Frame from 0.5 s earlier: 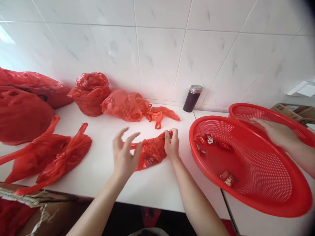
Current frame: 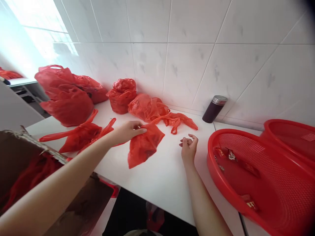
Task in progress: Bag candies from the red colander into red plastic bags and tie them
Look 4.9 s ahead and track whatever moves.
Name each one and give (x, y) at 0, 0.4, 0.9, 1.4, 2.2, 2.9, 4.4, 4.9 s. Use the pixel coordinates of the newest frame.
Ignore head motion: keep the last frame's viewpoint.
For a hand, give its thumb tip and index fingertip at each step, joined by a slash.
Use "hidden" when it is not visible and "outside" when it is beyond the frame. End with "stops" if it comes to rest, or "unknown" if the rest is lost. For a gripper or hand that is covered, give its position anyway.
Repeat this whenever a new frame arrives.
red plastic bag of candies: (145, 144) (106, 145) (103, 142) stops
red plastic bag: (178, 121) (178, 121) (178, 121) (172, 130) (163, 147) (152, 153) (167, 159) (183, 187)
left hand: (146, 129)/(143, 133) (104, 133)/(101, 127) (95, 135)/(93, 130) (161, 135)/(160, 134) (151, 142)/(150, 151) (131, 133)/(132, 138) (144, 156)/(149, 137) (157, 164)/(160, 149)
right hand: (185, 137)/(188, 136) (180, 139)/(182, 138) (177, 135)/(177, 133) (169, 140)/(167, 137) (168, 151)/(168, 151) (177, 175)/(179, 176) (194, 178)/(186, 153) (219, 155)/(217, 145)

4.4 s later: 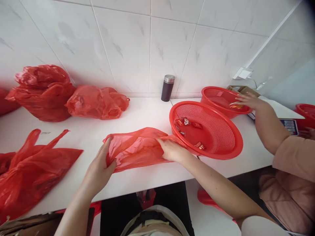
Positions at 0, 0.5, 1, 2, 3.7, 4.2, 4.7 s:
red plastic bag: (140, 149) (161, 164) (159, 160) (156, 163) (156, 164) (156, 161) (154, 164)
dark candy with white pattern: (182, 132) (182, 132) (185, 120) (145, 160) stops
red wrapped candy: (179, 123) hidden hidden (184, 125) (155, 166) stops
red and white wrapped candies: (186, 121) hidden hidden hidden hidden (165, 135) (159, 155)
left hand: (113, 159)/(112, 137) (130, 159)/(129, 143) (131, 154)/(127, 141) (138, 170)/(130, 143) (137, 169)/(131, 146) (139, 167)/(130, 142) (137, 172)/(127, 145)
right hand: (167, 153)/(155, 136) (179, 126)/(176, 119) (183, 123)/(182, 121) (182, 126)/(181, 126) unknown

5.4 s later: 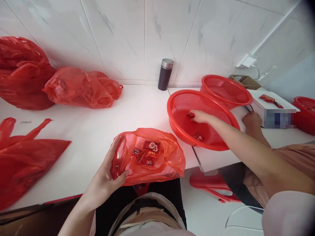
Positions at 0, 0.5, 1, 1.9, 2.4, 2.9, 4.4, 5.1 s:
red plastic bag: (146, 157) (147, 156) (147, 157) (143, 154) (123, 125) (129, 144) (98, 129) (92, 158)
long red wrapped candy: (191, 116) (141, 162) (141, 162) (141, 162) hidden hidden hidden hidden
red and gold wrapped candy: (199, 137) (199, 137) (197, 137) (146, 158) hidden hidden hidden hidden
right hand: (189, 120)/(187, 117) (156, 146)/(150, 135) (200, 143)/(197, 139) (178, 160)/(172, 164) (193, 95)/(188, 86) (161, 130)/(147, 122) (177, 78)/(179, 73) (85, 61)/(97, 56)

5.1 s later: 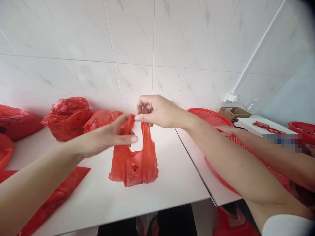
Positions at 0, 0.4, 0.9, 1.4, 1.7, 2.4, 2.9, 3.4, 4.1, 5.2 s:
red plastic bag: (134, 163) (134, 164) (133, 158) (139, 162) (140, 158) (141, 156) (142, 157) (138, 158) (121, 168) outside
right hand: (136, 119)/(140, 117) (143, 130)/(140, 126) (141, 134)/(135, 133) (146, 140)/(152, 145) (153, 139)/(156, 143) (150, 141)/(153, 143) (152, 145)/(154, 146) (156, 141)/(157, 144) (154, 142)/(157, 141) (55, 233)/(50, 228)

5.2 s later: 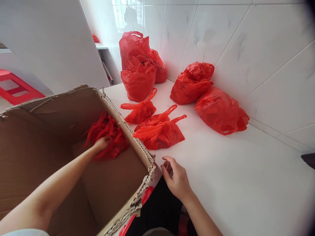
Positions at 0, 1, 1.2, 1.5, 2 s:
red plastic bag of candies: (165, 133) (123, 148) (113, 152) (102, 156) (118, 152)
red plastic bag: (111, 143) (120, 147) stops

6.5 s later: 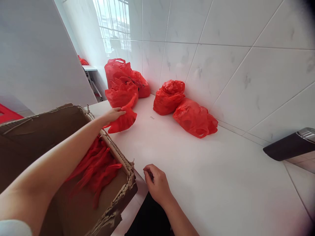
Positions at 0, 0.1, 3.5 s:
knotted red plastic bag: (123, 120) (115, 114) (108, 184)
left hand: (127, 109)/(127, 109) (111, 106)/(115, 107) (105, 173)/(104, 168)

